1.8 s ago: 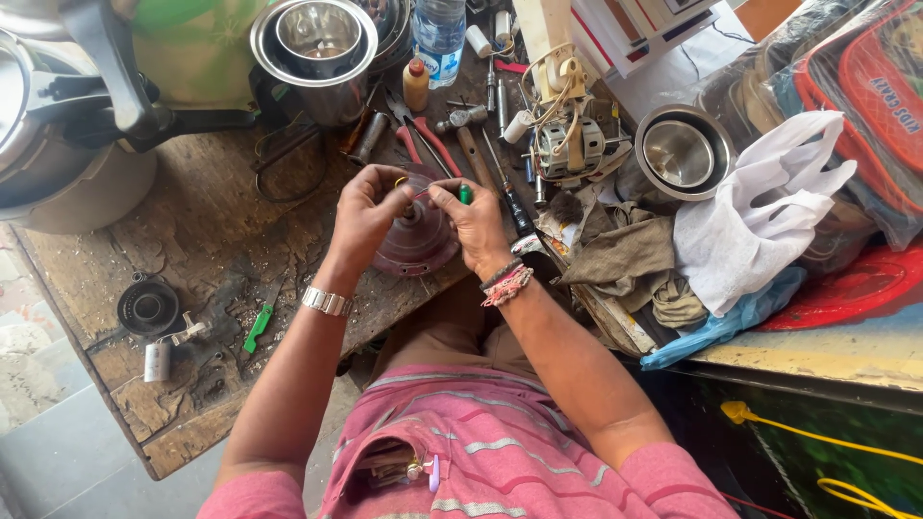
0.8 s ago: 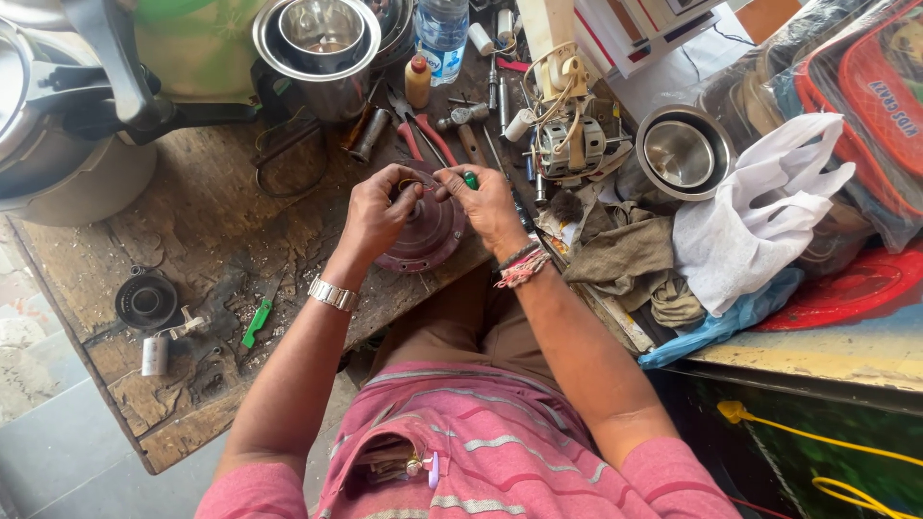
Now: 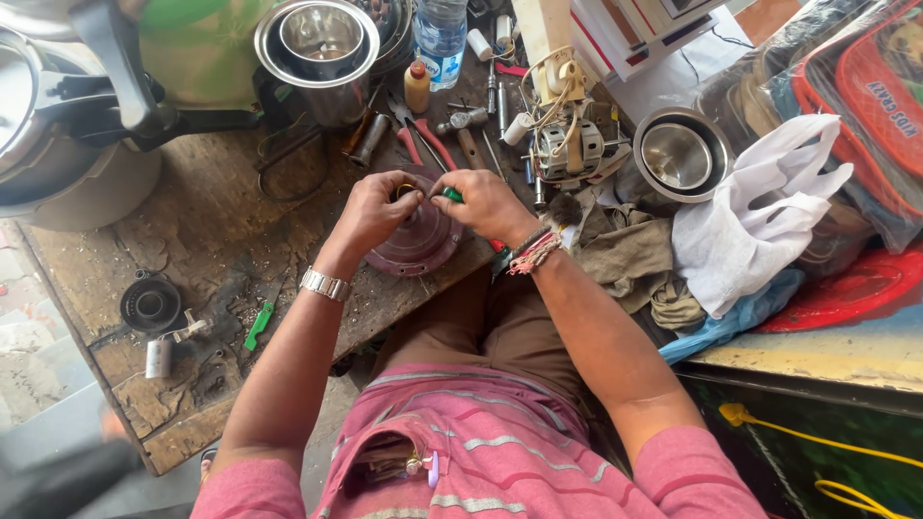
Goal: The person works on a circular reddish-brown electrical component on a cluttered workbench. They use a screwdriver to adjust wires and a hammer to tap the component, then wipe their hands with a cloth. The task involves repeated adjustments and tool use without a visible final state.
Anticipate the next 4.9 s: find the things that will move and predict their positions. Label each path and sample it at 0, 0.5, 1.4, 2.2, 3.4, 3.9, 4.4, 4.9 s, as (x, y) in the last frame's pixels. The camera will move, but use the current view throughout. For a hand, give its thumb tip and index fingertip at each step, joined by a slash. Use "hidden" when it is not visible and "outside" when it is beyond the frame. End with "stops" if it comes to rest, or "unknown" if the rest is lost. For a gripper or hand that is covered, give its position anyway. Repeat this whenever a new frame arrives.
small green screwdriver: (448, 193) (461, 191) (465, 190) (453, 202) (485, 212) (487, 235) (467, 249) (470, 236)
left hand: (420, 195)/(421, 190) (423, 193)/(425, 191) (424, 195)/(426, 190) (418, 190)/(416, 187) (417, 213)/(399, 194) (409, 210)/(405, 187) (422, 207)/(397, 204) (415, 212)/(407, 197)
right hand: (433, 204)/(435, 190) (437, 191)/(438, 210) (440, 191)/(446, 207) (429, 202)/(425, 202) (474, 215)/(477, 203) (496, 242)/(491, 234) (476, 258)/(472, 252) (463, 245)/(462, 228)

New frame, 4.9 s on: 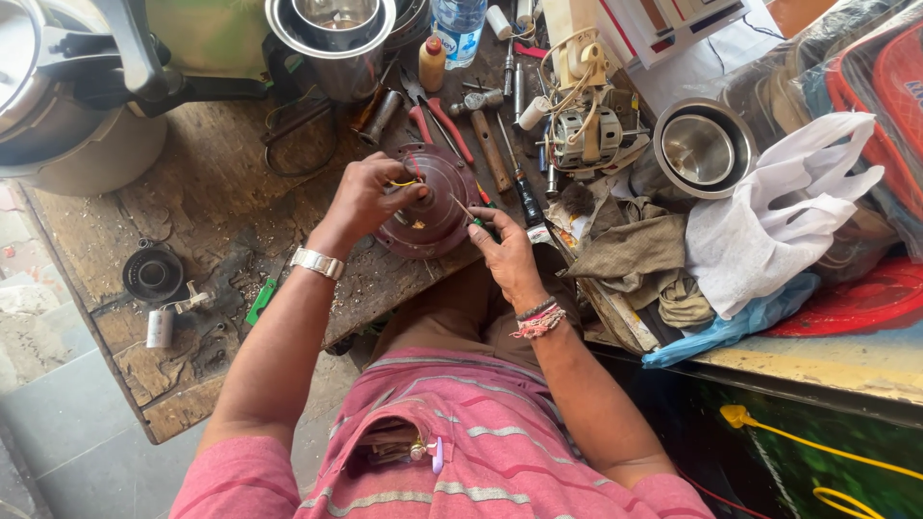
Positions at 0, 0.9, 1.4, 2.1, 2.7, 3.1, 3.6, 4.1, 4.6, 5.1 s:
small green screwdriver: (477, 221) (459, 202) (440, 203) (449, 187) (443, 188) (446, 174) (445, 184) hidden hidden hidden
left hand: (423, 194)/(415, 178) (434, 161)/(419, 159) (436, 161)/(420, 163) (433, 161)/(424, 159) (434, 160)/(420, 160) (435, 164)/(424, 160) (433, 169)/(425, 163) (424, 183)/(413, 174) (412, 219)/(411, 195) (420, 228)/(410, 191)
right hand: (470, 229)/(470, 213) (450, 202)/(452, 185) (437, 208)/(432, 196) (444, 186)/(448, 174) (442, 186)/(435, 183) (470, 180)/(449, 170) (455, 192)/(446, 176) (451, 194)/(437, 186) (443, 208)/(432, 198) (459, 215)/(438, 200)

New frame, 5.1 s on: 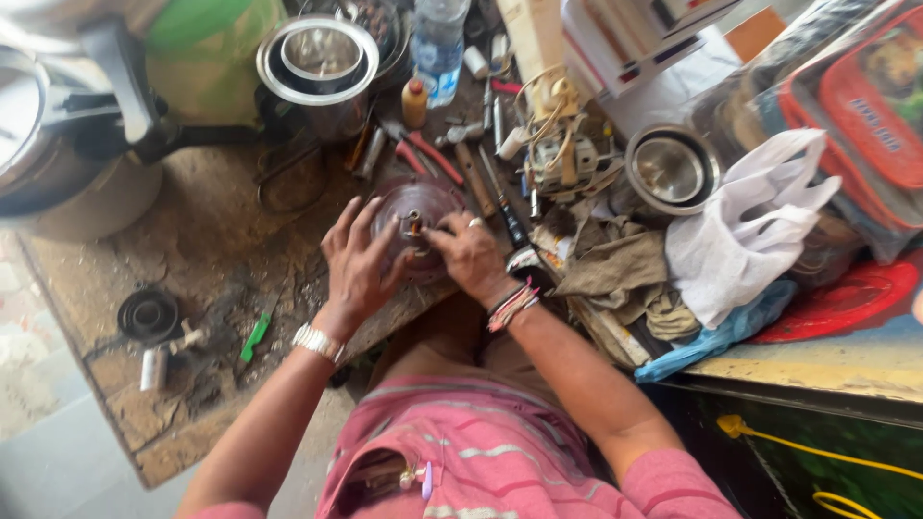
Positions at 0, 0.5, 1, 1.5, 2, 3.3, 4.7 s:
small green screwdriver: hidden hidden hidden (449, 238) (425, 243) (429, 233) (420, 314)
left hand: (407, 253)/(396, 218) (417, 219)/(411, 198) (415, 225)/(404, 223) (405, 270)/(409, 264) (390, 222)/(408, 197) (418, 211)/(411, 188) (363, 265)/(356, 243)
right hand: (444, 239)/(423, 226) (448, 239)/(423, 229) (445, 243)/(428, 230) (448, 244)/(447, 232) (426, 245)/(424, 240) (427, 230)/(425, 221) (424, 325)/(423, 308)

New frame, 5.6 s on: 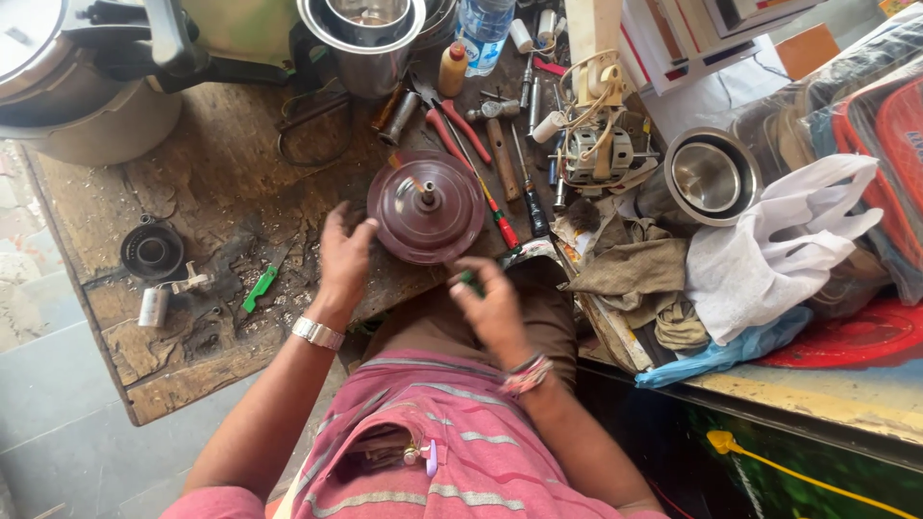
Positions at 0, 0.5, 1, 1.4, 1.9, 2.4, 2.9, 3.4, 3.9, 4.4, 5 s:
small green screwdriver: (464, 278) (507, 183) (497, 176) stops
ball-peen hammer with wooden handle: (498, 141) (498, 141) (496, 138) (505, 121) (512, 193) (487, 214) (498, 214) (454, 242) (503, 202) (500, 133) (509, 153)
left hand: (371, 218)/(348, 196) (383, 234)/(375, 219) (408, 249)/(361, 205) (388, 233)/(363, 205) (392, 235)/(381, 227) (398, 238)/(387, 241) (377, 224)/(377, 231) (376, 222)/(376, 227) (377, 229)/(379, 234) (377, 219)/(378, 222) (377, 218)/(378, 225)
right hand: (454, 289)/(457, 262) (516, 208)/(521, 176) (498, 182)/(508, 142) (500, 144)/(517, 121) (501, 229)/(513, 203) (476, 237)/(492, 215) (485, 245)/(506, 215) (449, 274)/(467, 240) (495, 238)/(519, 207) (498, 173)/(492, 132) (418, 182)/(441, 187)

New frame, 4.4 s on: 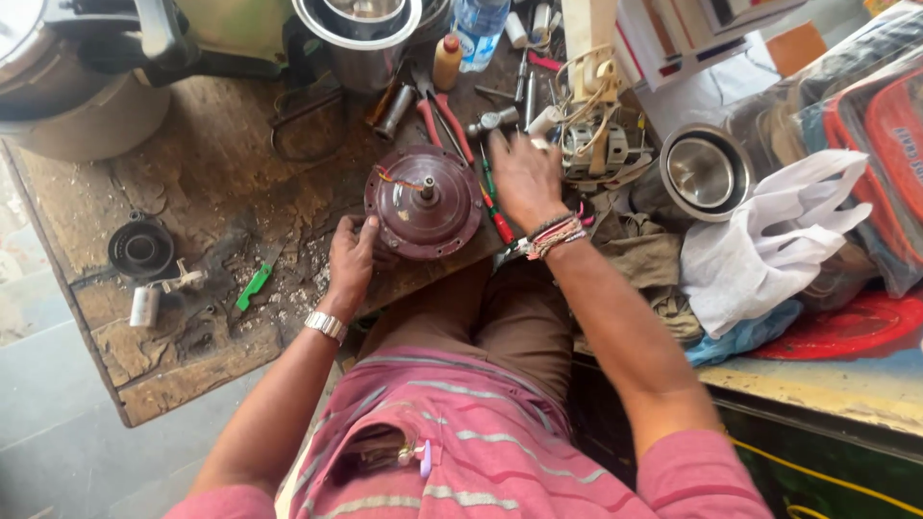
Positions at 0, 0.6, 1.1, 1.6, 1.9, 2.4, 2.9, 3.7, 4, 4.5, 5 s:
ball-peen hammer with wooden handle: (496, 133) (506, 153) (506, 153) (506, 153) (506, 153) (506, 153) (506, 153) (506, 153) (506, 153) (506, 153) (503, 144)
long red-handled screwdriver: (492, 209) hidden hidden hidden hidden hidden hidden (493, 214) (524, 233) (512, 281) (512, 305)
left hand: (373, 219)/(374, 222) (373, 218)/(374, 225) (370, 218)/(373, 224) (371, 220)/(373, 226) (372, 221)/(374, 226) (372, 220)/(373, 225) (371, 219)/(373, 224) (373, 220)/(375, 224) (373, 230)/(357, 224) (524, 299)/(538, 263) (537, 325)/(536, 305)
right hand: (494, 172)/(488, 132) (415, 182)/(437, 187) (424, 184)/(436, 179) (410, 198)/(434, 187) (423, 189)/(436, 186) (420, 189)/(433, 180) (410, 186)/(446, 197) (495, 239)/(501, 213) (533, 257)/(540, 244) (596, 234)/(564, 215) (515, 166)/(512, 135)

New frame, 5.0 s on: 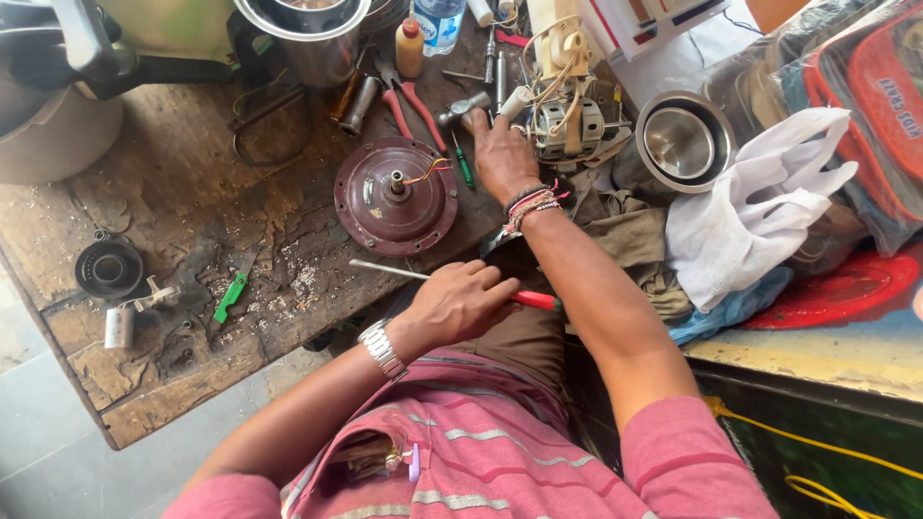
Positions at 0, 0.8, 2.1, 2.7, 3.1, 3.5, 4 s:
ball-peen hammer with wooden handle: (472, 123) (718, 284) (651, 288) (625, 297) (635, 321) stops
long red-handled screwdriver: (483, 290) (562, 241) (539, 212) (457, 301) (497, 312) (501, 305) (512, 287)
left hand: (514, 308)/(511, 288) (589, 267)/(597, 242) (578, 229)/(583, 203) (497, 326)/(491, 306) (530, 346)/(522, 318) (530, 339)/(524, 312) (544, 316)/(533, 292)
right hand: (487, 144)/(480, 112) (726, 279)/(718, 284) (673, 269)/(657, 281) (632, 288)/(623, 302) (648, 315)/(634, 328) (636, 309)/(621, 328) (640, 310)/(629, 326)

